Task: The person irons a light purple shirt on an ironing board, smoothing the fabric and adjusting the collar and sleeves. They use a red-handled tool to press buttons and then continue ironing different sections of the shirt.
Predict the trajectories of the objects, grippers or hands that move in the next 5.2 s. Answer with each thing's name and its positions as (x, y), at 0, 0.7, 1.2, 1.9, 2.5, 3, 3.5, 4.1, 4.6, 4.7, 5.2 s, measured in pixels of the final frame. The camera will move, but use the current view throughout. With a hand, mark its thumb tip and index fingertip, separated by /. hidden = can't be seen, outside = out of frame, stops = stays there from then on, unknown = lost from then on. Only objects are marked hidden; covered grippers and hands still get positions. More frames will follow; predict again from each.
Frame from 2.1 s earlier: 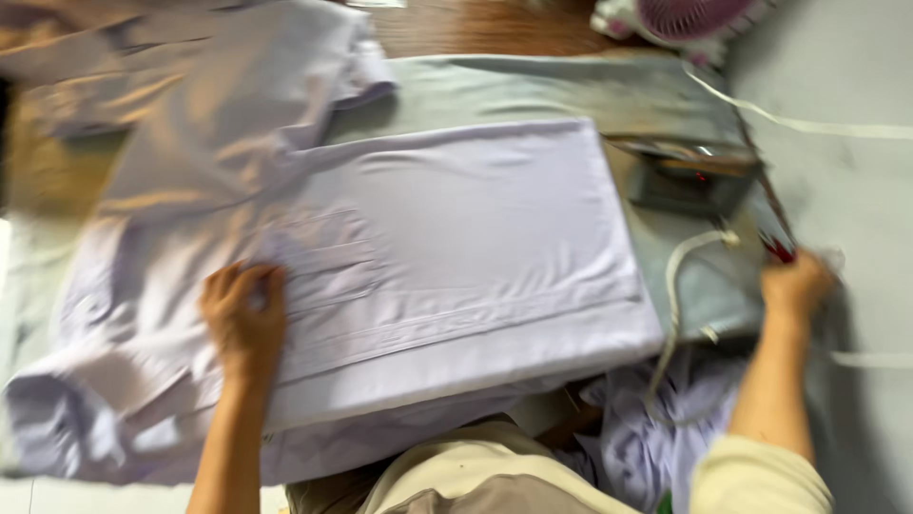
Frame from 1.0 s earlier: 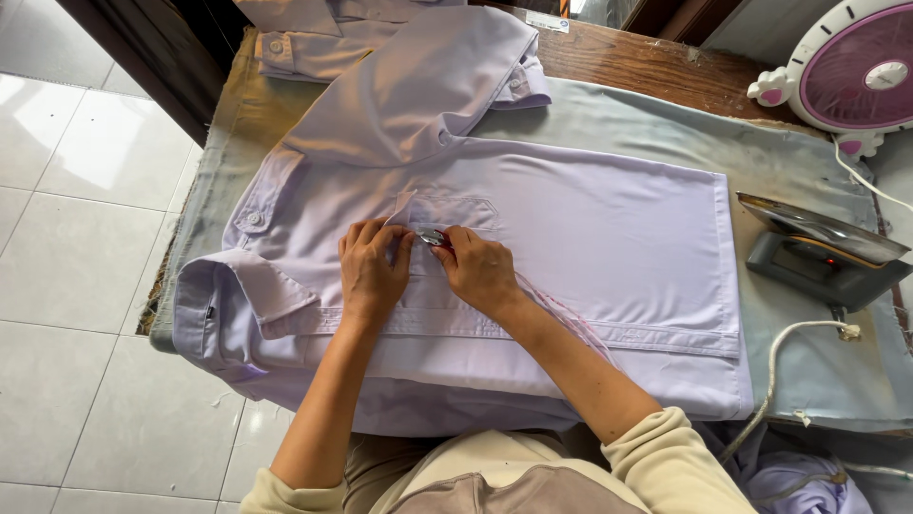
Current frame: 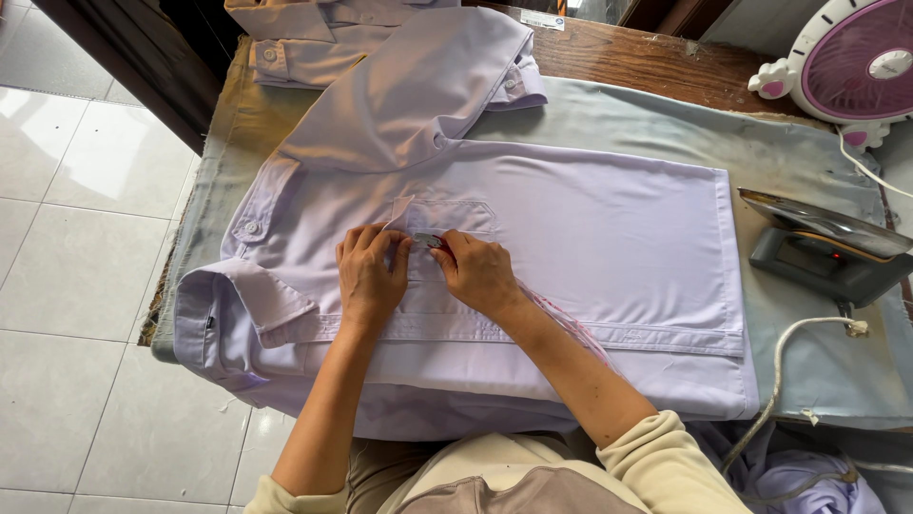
left hand: (409, 239)/(403, 246) (423, 417)/(431, 411) (398, 241)/(395, 239) (408, 242)/(406, 231) (412, 247)/(406, 238) (410, 243)/(405, 234) (415, 249)/(414, 234) (422, 247)/(412, 235) stops
right hand: (432, 250)/(444, 247) (434, 245)/(433, 236) (418, 245)/(420, 239) (423, 239)/(424, 231) (424, 243)/(428, 234) (429, 244)/(428, 236) (427, 243)/(428, 238) (429, 238)/(429, 229) stops

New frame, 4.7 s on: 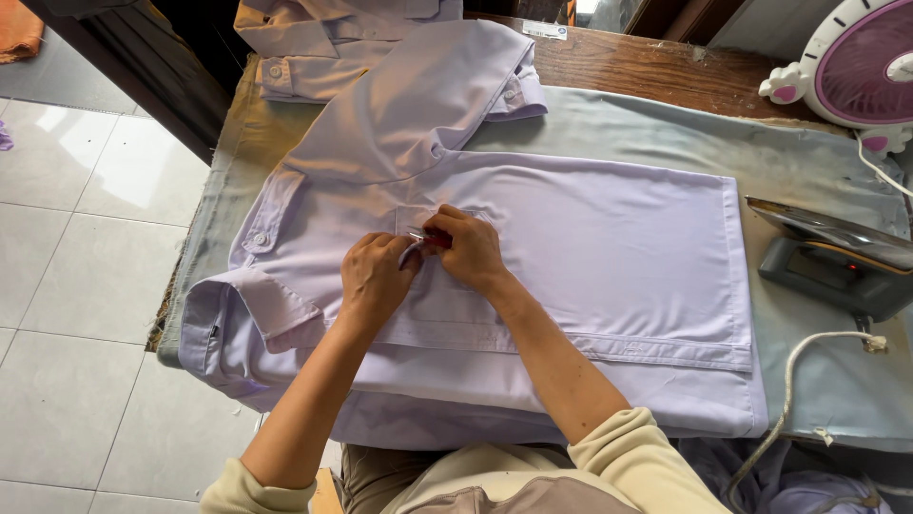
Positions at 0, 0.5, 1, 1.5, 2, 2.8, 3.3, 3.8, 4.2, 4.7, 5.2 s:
left hand: (418, 254)/(412, 246) (415, 253)/(411, 247) (417, 255)/(411, 248) (418, 255)/(412, 252) (411, 260)/(413, 254) (409, 256)/(407, 251) (403, 255)/(409, 249) (404, 253)/(411, 247) (403, 269)/(413, 248) (413, 257)/(412, 248) (405, 255)/(409, 250)

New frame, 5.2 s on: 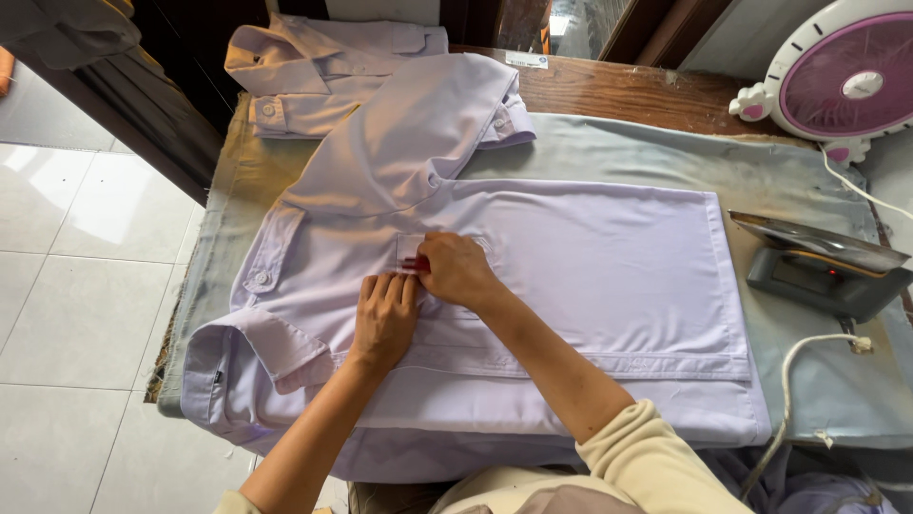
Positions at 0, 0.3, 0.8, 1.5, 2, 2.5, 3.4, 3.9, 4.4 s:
red-handled thread snips: (418, 264) (418, 264) (432, 259) (426, 253) (437, 275) (451, 271) (430, 285) (429, 284) (562, 320)
left hand: (409, 286)/(412, 280) (402, 286)/(410, 284) (403, 288)/(416, 281) (402, 287)/(411, 278) (412, 279)/(418, 275) (409, 279)/(411, 277) (412, 294)/(413, 276) (413, 294)/(417, 279) (352, 255)/(319, 220)
right hand: (421, 271)/(425, 264) (419, 277)/(424, 272) (421, 271)/(425, 271) (416, 270)/(417, 268) (424, 276)/(429, 273) (433, 274)/(424, 262) (421, 288)/(427, 275) (419, 288)/(427, 275) (558, 321)/(546, 289)

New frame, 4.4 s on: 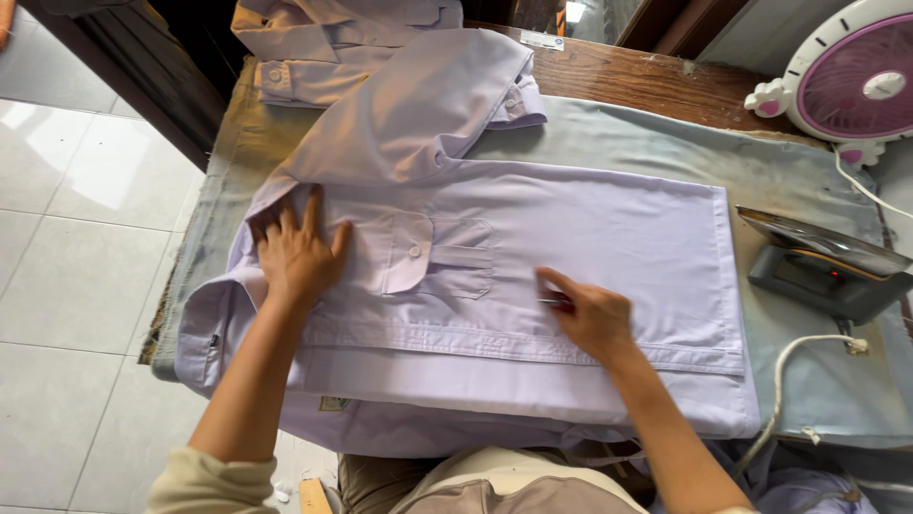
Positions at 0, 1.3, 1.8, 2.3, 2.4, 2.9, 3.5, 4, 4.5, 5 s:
red-handled thread snips: (559, 300) (901, 373) stops
grey electric iron: (826, 266) (842, 275) (799, 192) (428, 215) (420, 211) (428, 205) (405, 235) (406, 297) (411, 313) (649, 282)
left hand: (351, 223)/(319, 186) (378, 165)/(387, 153) (221, 222)/(211, 239) (225, 243)/(222, 254) (219, 238)/(223, 250) (262, 177)/(261, 188) (258, 177)/(261, 185) (242, 188)/(242, 195) (218, 308)/(182, 296) (193, 293)/(209, 285)
right hand: (555, 302)/(545, 269) (818, 298)/(827, 292) (789, 164)/(829, 201) (391, 192)/(431, 176) (391, 185)/(429, 169) (411, 209)/(434, 176) (374, 228)/(408, 213) (370, 305)/(409, 277) (386, 306)/(423, 287) (620, 275)/(643, 256)

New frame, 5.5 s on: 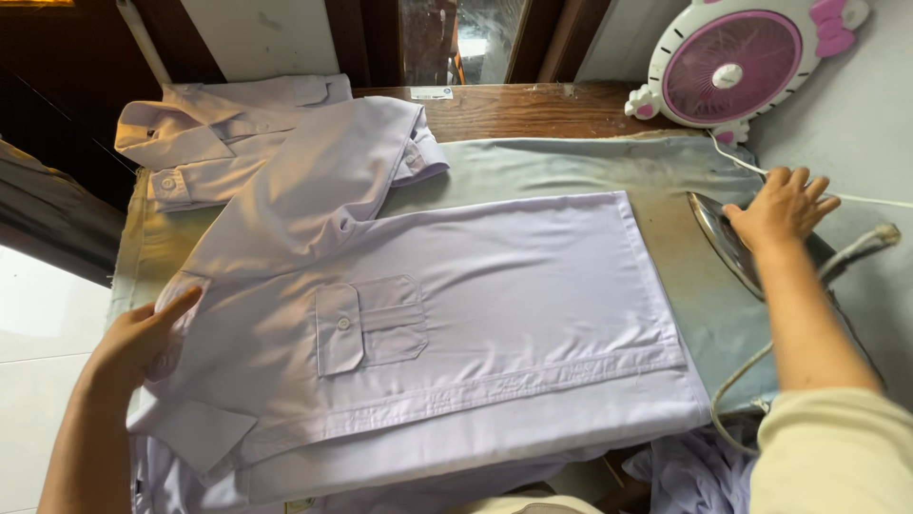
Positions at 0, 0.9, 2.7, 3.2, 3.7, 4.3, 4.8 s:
light purple short-sleeved shirt: (392, 364) (403, 296) (383, 310) (405, 322) (390, 324) (385, 329) (395, 322)
left hand: (196, 292)/(179, 327) (189, 126)/(197, 104) outside unknown
right hand: (713, 205)/(762, 185) (608, 116)/(625, 117) (599, 424)/(578, 414) (777, 409)/(757, 397) (605, 299)/(618, 280) (739, 449)/(741, 465) (541, 458)/(543, 448)

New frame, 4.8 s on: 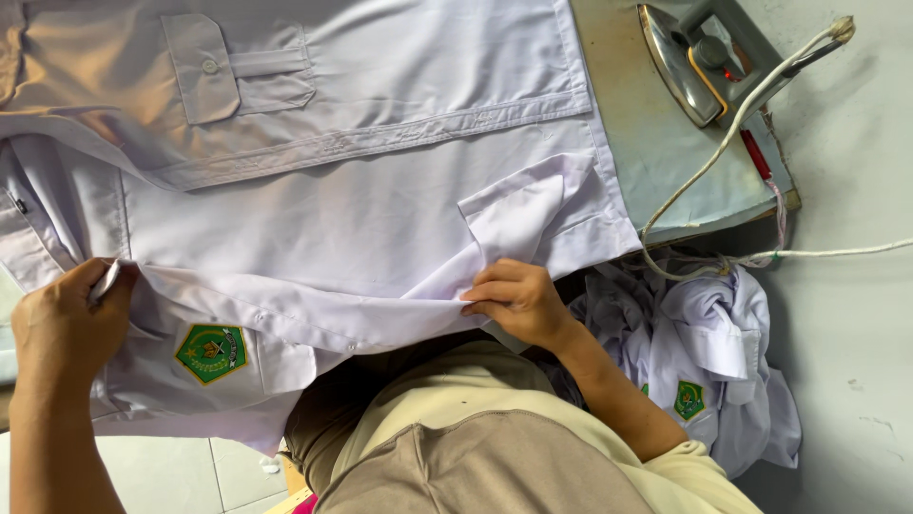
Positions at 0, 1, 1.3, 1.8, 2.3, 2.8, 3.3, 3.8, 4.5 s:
light purple short-sleeved shirt: (292, 186) (286, 194) (292, 193) (329, 193) (316, 198) (301, 190) (303, 179) (306, 164) (323, 175)
left hand: (128, 269)/(113, 304) (113, 278)/(118, 278) (93, 305)/(119, 282) (96, 264)/(99, 283) (105, 261)/(100, 285) (125, 264)/(113, 264) (9, 192)/(11, 241) (77, 158)/(63, 170) (47, 61)/outside
right hand: (462, 306)/(463, 296) (496, 300)/(496, 311) (563, 284)/(566, 289) (540, 130)/(547, 134) (592, 122)/(600, 123) (587, 233)/(591, 200) (615, 87)/(641, 112) (586, 98)/(607, 117) outside/(580, 2)

